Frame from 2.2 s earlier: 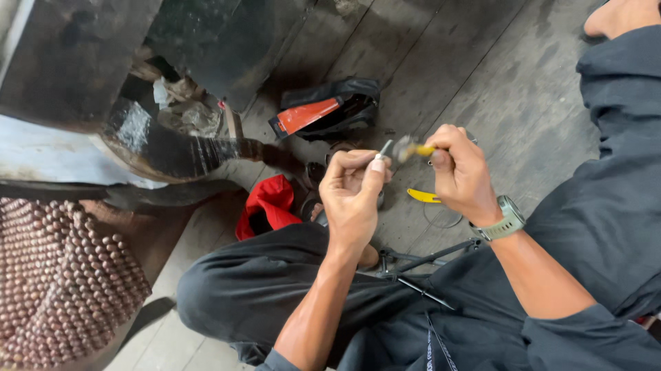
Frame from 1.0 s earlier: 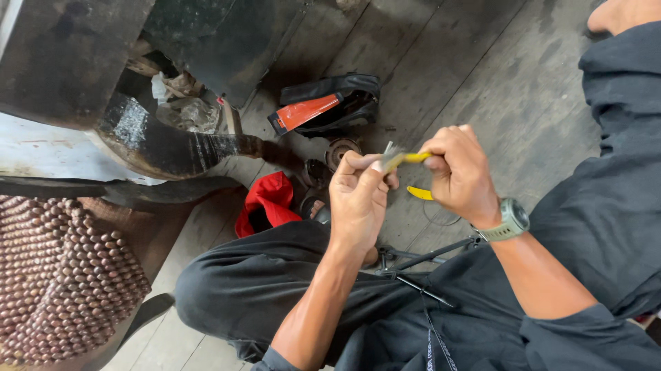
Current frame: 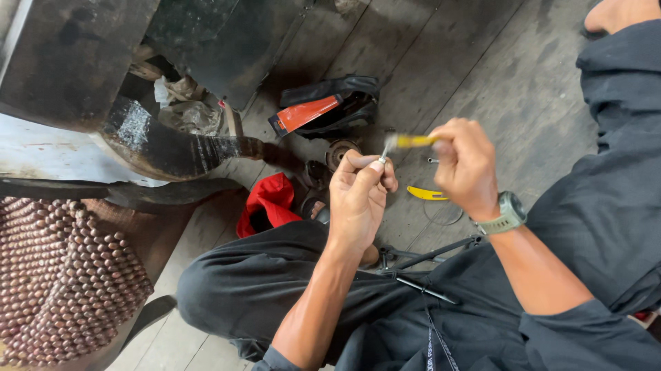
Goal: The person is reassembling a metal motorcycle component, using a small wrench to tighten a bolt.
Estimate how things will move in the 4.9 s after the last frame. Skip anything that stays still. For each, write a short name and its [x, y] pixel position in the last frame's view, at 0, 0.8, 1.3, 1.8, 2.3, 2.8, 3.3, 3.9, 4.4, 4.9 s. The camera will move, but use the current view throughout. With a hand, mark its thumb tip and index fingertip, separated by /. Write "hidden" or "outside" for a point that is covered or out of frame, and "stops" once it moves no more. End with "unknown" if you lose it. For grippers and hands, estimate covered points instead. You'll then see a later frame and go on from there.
yellow-handled wire brush: [417, 141] [408, 154] [426, 139] [415, 152] [420, 151] [416, 142] [439, 134] [456, 137] [413, 150] [424, 138]
small silver bolt: [384, 153] [382, 152] [382, 149] [380, 151] [382, 151] [384, 155] [394, 156] [415, 164] [392, 155] [383, 145]
left hand: [380, 164]/[374, 164] [376, 161]/[378, 164] [375, 160]/[376, 166] [375, 161]/[376, 165] [379, 163]/[377, 168] [380, 169]/[377, 173] [388, 168]/[387, 165] [413, 172]/[414, 163] [390, 164]/[390, 158] [380, 159]/[380, 151]
right hand: [433, 143]/[429, 141] [434, 148]/[427, 150] [439, 147]/[434, 147] [428, 151]/[424, 150] [430, 151]/[422, 153] [429, 146]/[421, 148] [443, 144]/[424, 145] [424, 147]/[424, 155] [424, 147]/[425, 144] [434, 141]/[437, 138]

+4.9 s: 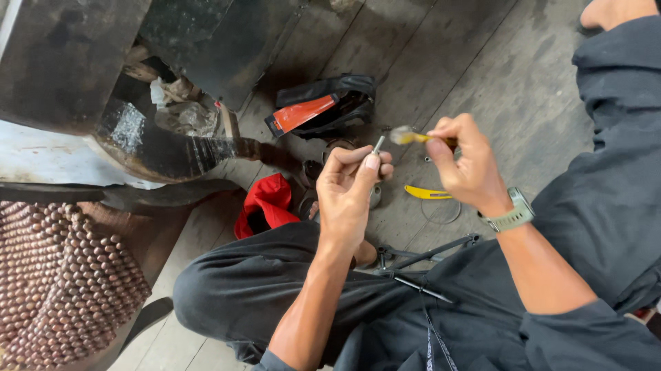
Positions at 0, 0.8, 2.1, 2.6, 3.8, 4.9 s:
yellow-handled wire brush: [419, 138] [407, 150] [454, 140] hidden [437, 141] [437, 141]
small silver bolt: [378, 145] [380, 148] [282, 143] [390, 171] [399, 175] [404, 172]
left hand: [375, 160]/[375, 151] [372, 161]/[373, 153] [280, 159]/[281, 142] [375, 172]/[382, 175] [375, 170]/[394, 186] [400, 174]/[404, 178]
right hand: [429, 140]/[432, 138] [417, 145]/[421, 145] [460, 148]/[465, 143] [400, 157]/[390, 159] [412, 154]/[412, 181] [405, 160]/[418, 180]

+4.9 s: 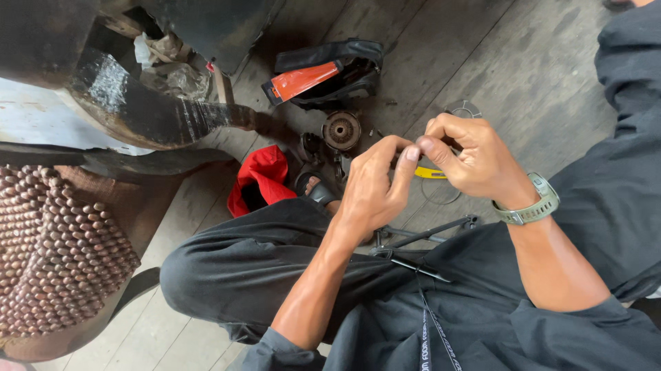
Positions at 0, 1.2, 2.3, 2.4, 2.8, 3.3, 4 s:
small silver bolt: [418, 147] [390, 132] [394, 141] [394, 141] [400, 140] [410, 141] [412, 145]
left hand: [414, 148]/[417, 154] [379, 137]/[380, 122] [382, 149]/[385, 132] [382, 149]/[385, 131] [388, 146]/[389, 132] [394, 148]/[397, 135] [396, 149]/[399, 138]
right hand: [421, 134]/[432, 156] [452, 136]/[455, 128] [454, 136]/[459, 133] [448, 129]/[454, 126] [420, 122]/[425, 108] [419, 147]/[424, 134] [419, 149]/[421, 139]

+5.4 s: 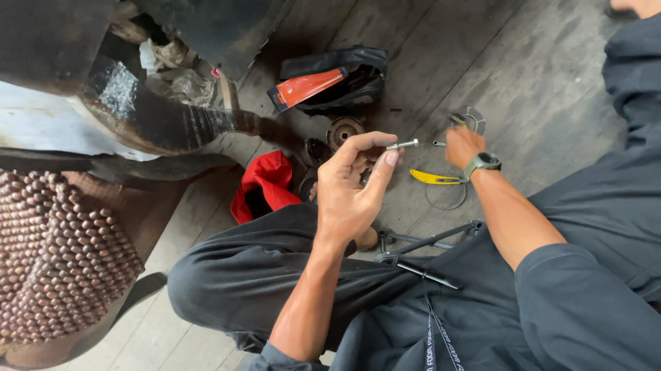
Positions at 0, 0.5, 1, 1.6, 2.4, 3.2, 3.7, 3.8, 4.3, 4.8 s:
small silver combination wrench: [440, 144] [435, 144] [432, 111] [513, 19] [494, 95] [454, 137] [427, 164] [427, 165] [422, 161] [393, 124]
right hand: [450, 146]/[451, 141] [453, 146]/[455, 142] [437, 124]/[445, 120] [510, 56]/[471, 72] [475, 122]/[457, 116] [462, 141]/[451, 126] [446, 157]/[435, 145] [445, 157]/[435, 144] [434, 156]/[430, 144] [450, 120]/[432, 138]

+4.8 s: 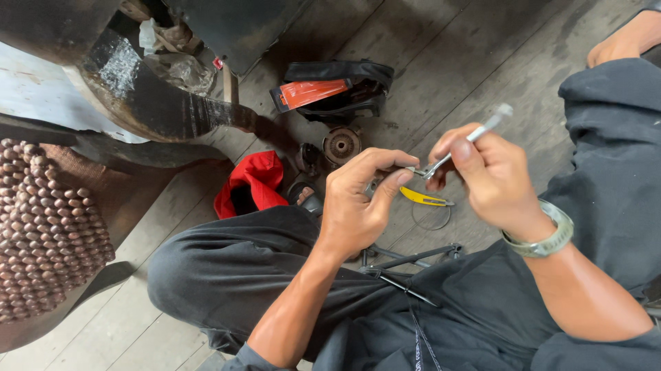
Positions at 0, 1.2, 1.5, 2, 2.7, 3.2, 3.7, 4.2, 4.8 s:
small silver combination wrench: [467, 141] [477, 171] [451, 143] [472, 202] [470, 189] [455, 142] [474, 198] [479, 169] [487, 136]
right hand: [460, 143]/[438, 158] [458, 169]/[439, 170] [456, 136]/[436, 151] [448, 199]/[442, 182] [452, 187]/[438, 174] [460, 134]/[438, 150] [455, 196]/[443, 180] [465, 168]/[442, 168] [485, 134]/[458, 145]

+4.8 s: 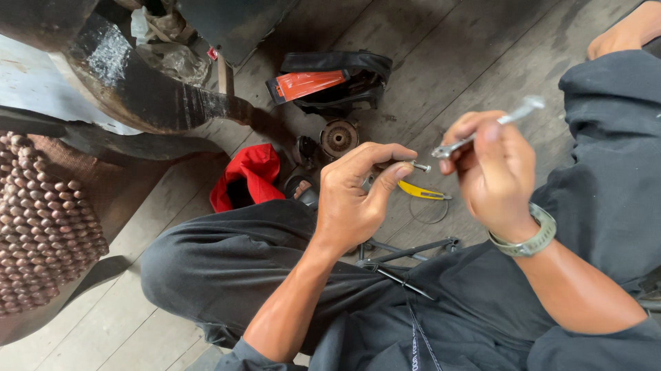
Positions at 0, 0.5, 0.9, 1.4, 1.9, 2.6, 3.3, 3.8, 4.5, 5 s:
small silver combination wrench: [489, 127] [471, 198] [480, 175] [464, 135] [480, 191] [480, 166] [454, 137] [502, 177] [483, 164] [467, 133]
right hand: [488, 125]/[459, 137] [452, 193]/[441, 175] [464, 170]/[443, 163] [472, 127]/[445, 142] [462, 186]/[449, 170] [468, 164]/[444, 162] [459, 128]/[435, 146] [486, 175]/[471, 162] [470, 163]/[445, 160] [472, 124]/[446, 145]

